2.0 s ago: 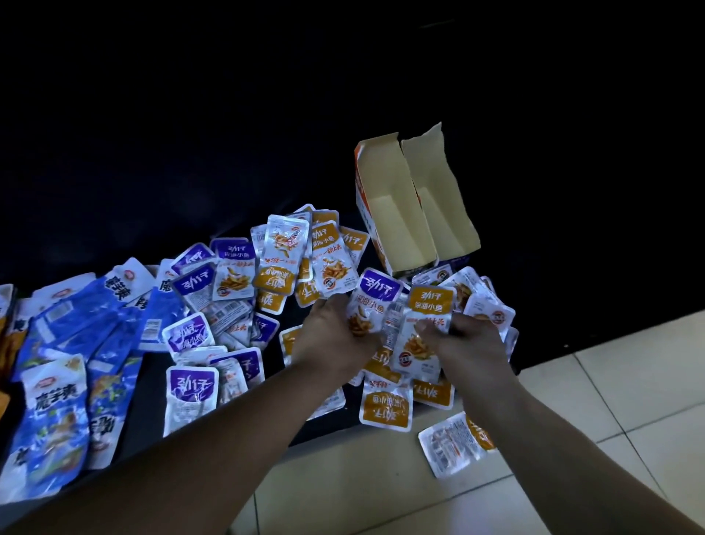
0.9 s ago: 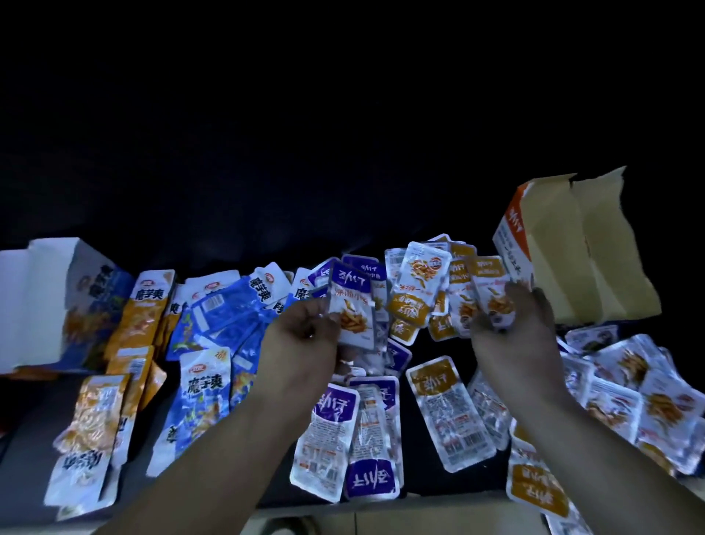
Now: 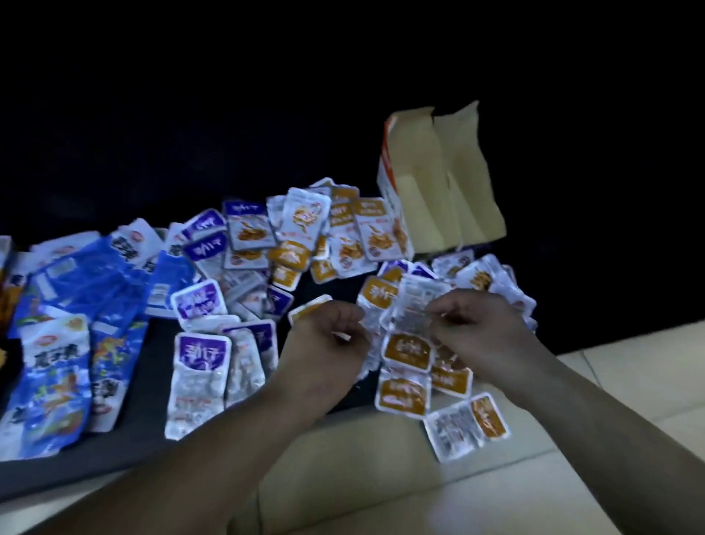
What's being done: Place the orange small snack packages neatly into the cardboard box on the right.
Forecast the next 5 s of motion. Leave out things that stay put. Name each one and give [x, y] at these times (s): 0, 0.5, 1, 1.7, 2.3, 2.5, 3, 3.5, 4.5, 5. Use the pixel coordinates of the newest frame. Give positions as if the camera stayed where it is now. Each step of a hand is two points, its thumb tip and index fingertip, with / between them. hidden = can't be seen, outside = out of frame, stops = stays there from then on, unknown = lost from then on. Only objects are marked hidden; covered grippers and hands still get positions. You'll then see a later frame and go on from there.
orange snack packet: [465, 426] [464, 423] [470, 425] [369, 330] [389, 340] [387, 334] [361, 289] hidden hidden hidden
bunch of orange snack packets: [410, 342] [410, 342] [410, 342] [423, 336] [422, 336] [420, 335] [415, 308] [303, 291] [216, 345] [185, 352]
left hand: [361, 334]/[364, 319] [467, 440]/[474, 449] [451, 437]/[462, 438] [379, 358]/[374, 345] [387, 360]/[365, 313] [390, 365]/[363, 315] [365, 311]/[370, 268] [311, 309]/[317, 277] [229, 356]/[193, 309] [208, 364]/[171, 329]
right hand: [431, 324]/[426, 322] [490, 418]/[502, 433] [482, 435]/[488, 429] [418, 355]/[475, 297] [431, 342]/[467, 303] [432, 334]/[442, 315] [428, 311]/[433, 284] [316, 320]/[326, 273] [245, 366]/[251, 298] [245, 383]/[223, 321]

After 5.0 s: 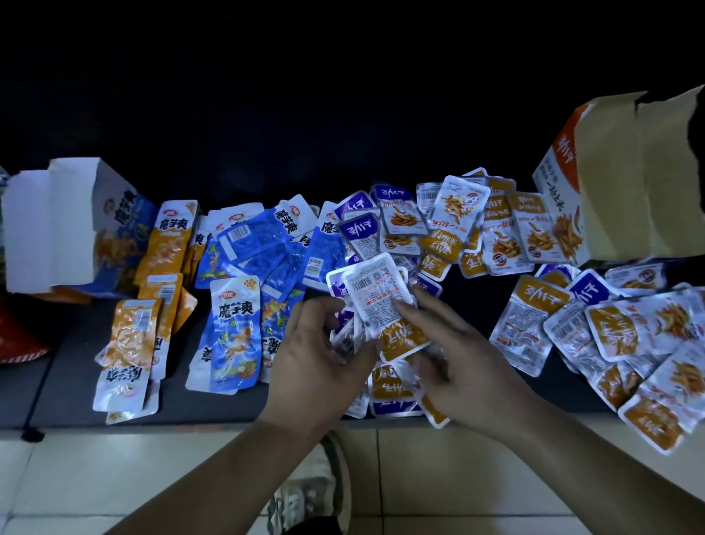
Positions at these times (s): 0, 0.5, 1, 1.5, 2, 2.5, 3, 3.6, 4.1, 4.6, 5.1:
bunch of orange snack packets: [382, 328] [383, 334] [380, 367] [442, 368] [529, 353] stops
stack of orange snack packets: [644, 347] [644, 347] [644, 347] [644, 347] [626, 334] [614, 342] [596, 332] [609, 331] [625, 309] [505, 322] [488, 337]
left hand: [376, 342]/[343, 303] [354, 289]/[345, 303] [373, 342]/[363, 332] [425, 343]/[427, 308] [577, 352]/[506, 291] [571, 311]/[552, 310] [587, 285]/[597, 282] [607, 318]/[656, 305] [688, 293]/outside [547, 295]/[549, 241] [525, 320]/[508, 270]
right hand: [407, 366]/[395, 302] [411, 388]/[400, 312] [410, 403]/[433, 322] [446, 380]/[453, 334] [624, 377]/[651, 348] [682, 389]/outside [669, 335]/[665, 344] outside [696, 303]/outside [636, 359]/[645, 345] [600, 347]/[654, 295]

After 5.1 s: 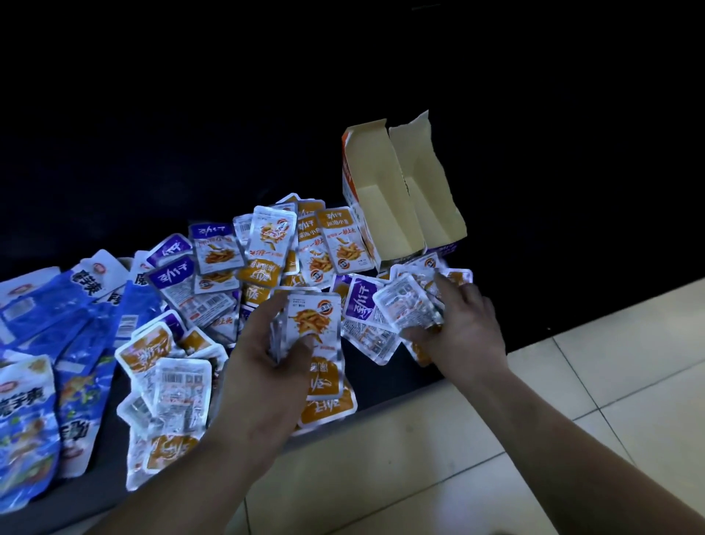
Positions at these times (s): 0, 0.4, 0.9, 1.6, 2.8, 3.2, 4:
stack of orange snack packets: [314, 351] [329, 344] [389, 343] [341, 341] [255, 322] [240, 338] [277, 346]
purple snack packet: hidden hidden hidden hidden hidden [360, 340] [398, 323]
left hand: [309, 333]/[288, 290] [325, 325]/[304, 284] [368, 340]/[376, 312] [333, 342]/[338, 305] [270, 333]/[257, 310] [253, 342]/[240, 317] [286, 353]/[279, 330]
right hand: [405, 333]/[436, 279] [465, 310]/[469, 274] [405, 321]/[420, 282] [437, 309]/[440, 266] [298, 337]/[300, 286] [353, 364]/[376, 295] [406, 322]/[405, 317]

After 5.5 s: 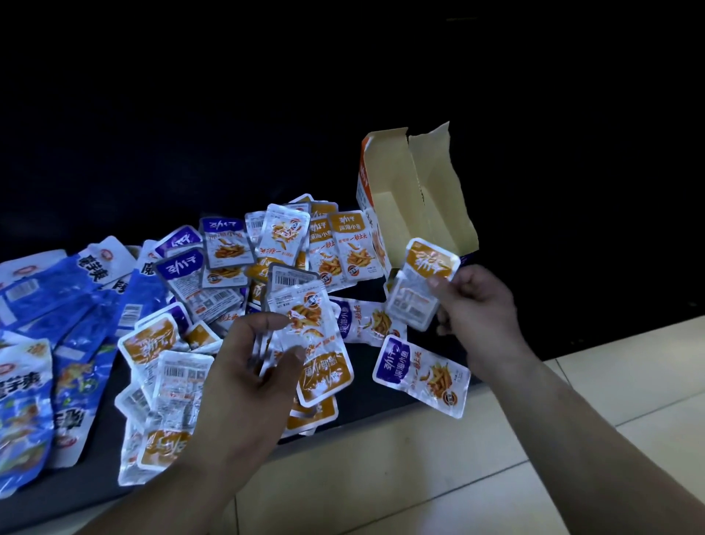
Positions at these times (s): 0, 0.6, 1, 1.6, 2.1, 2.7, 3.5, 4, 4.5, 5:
bunch of orange snack packets: [174, 395] [174, 395] [174, 395] [174, 395] [174, 395] [174, 395] [174, 395] [174, 395] [174, 395] [188, 393]
stack of orange snack packets: [306, 344] [317, 354] [320, 354] [317, 349] [314, 343] [319, 337] [298, 325] [311, 261] [342, 232] [342, 232]
orange snack packet: [422, 283] [422, 306] [425, 306] [425, 305] [438, 299] [320, 328] [287, 324] [306, 254] hidden hidden
left hand: [301, 349]/[291, 327] [315, 360]/[309, 339] [314, 358]/[305, 335] [312, 352]/[303, 327] [305, 344]/[294, 321] [278, 332]/[287, 297] [287, 338]/[238, 262] [306, 256]/[267, 194] [249, 288]/[244, 244] [182, 431]/[139, 394]
right hand: [435, 280]/[449, 291] [433, 322]/[433, 275] [431, 322]/[434, 293] [422, 323]/[444, 296] [441, 320]/[434, 299] [302, 325]/[309, 315] [302, 326]/[312, 288] [341, 271]/[351, 232] [308, 308]/[299, 277] [223, 423]/[252, 351]

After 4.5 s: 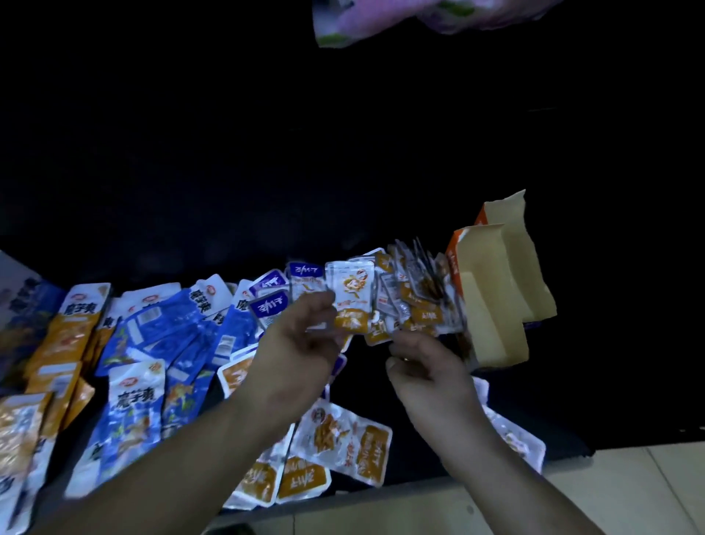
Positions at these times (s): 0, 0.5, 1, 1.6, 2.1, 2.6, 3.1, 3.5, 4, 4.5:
bunch of orange snack packets: [292, 447] [249, 432] [254, 425] [260, 417] [258, 421] [218, 401] [324, 395] [342, 408] [380, 416] [365, 411]
purple snack packet: [514, 439] [514, 439] [514, 439] [514, 439] [514, 439] [514, 439] [514, 439] [514, 439] [514, 439] [465, 416]
left hand: [337, 337]/[336, 296] [267, 463]/[231, 421] [249, 448]/[215, 435] [276, 421]/[241, 386] [276, 422]/[252, 393] [218, 402]/[229, 399] [253, 428]/[225, 389] [222, 400]/[219, 402] [365, 437]/[356, 390] [355, 415]/[335, 379]
right hand: [387, 360]/[382, 330] [300, 461]/[327, 393] [288, 440]/[326, 385] [411, 291]/[410, 282] [331, 425]/[340, 379] [267, 419]/[285, 378] [334, 389]/[338, 384] [348, 397]/[349, 422] [387, 429]/[389, 389] [446, 431]/[461, 377]

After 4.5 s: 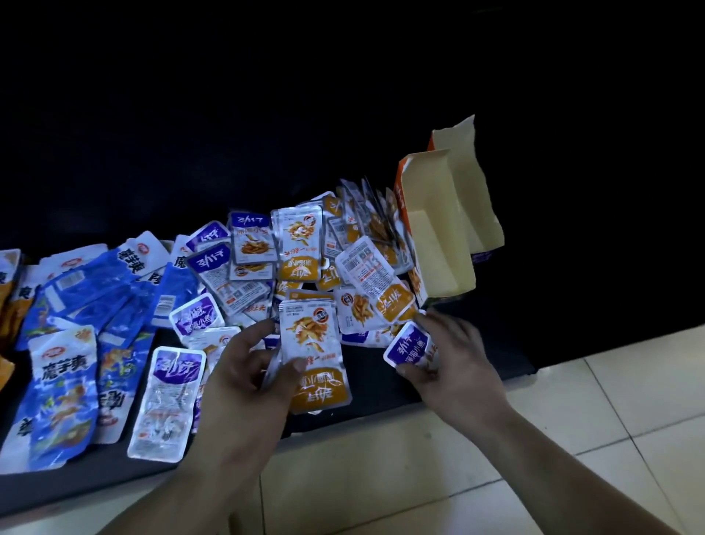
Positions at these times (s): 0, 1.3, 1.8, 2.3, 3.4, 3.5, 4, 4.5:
bunch of orange snack packets: [312, 353] [372, 288] [372, 288] [372, 288] [372, 288] [372, 288] [371, 278] [374, 281]
purple snack packet: [419, 351] [401, 343] [389, 321] [394, 327] [233, 365] [232, 372] [198, 379] [198, 379]
purple snack packet: [369, 335] [342, 324] hidden hidden [243, 353] [241, 341] stops
left hand: [301, 358]/[278, 324] [359, 401]/[363, 354] [336, 394]/[328, 354] [327, 355]/[338, 347] [207, 396]/[210, 364] [211, 395]/[211, 363] [378, 327]/[381, 275] [368, 311]/[373, 287]
right hand: [399, 366]/[414, 313] [426, 324]/[428, 318] [390, 365]/[377, 321] [407, 368]/[391, 319] [244, 386]/[248, 348] [292, 364]/[292, 339] [397, 354]/[389, 319] [462, 314]/[449, 289]

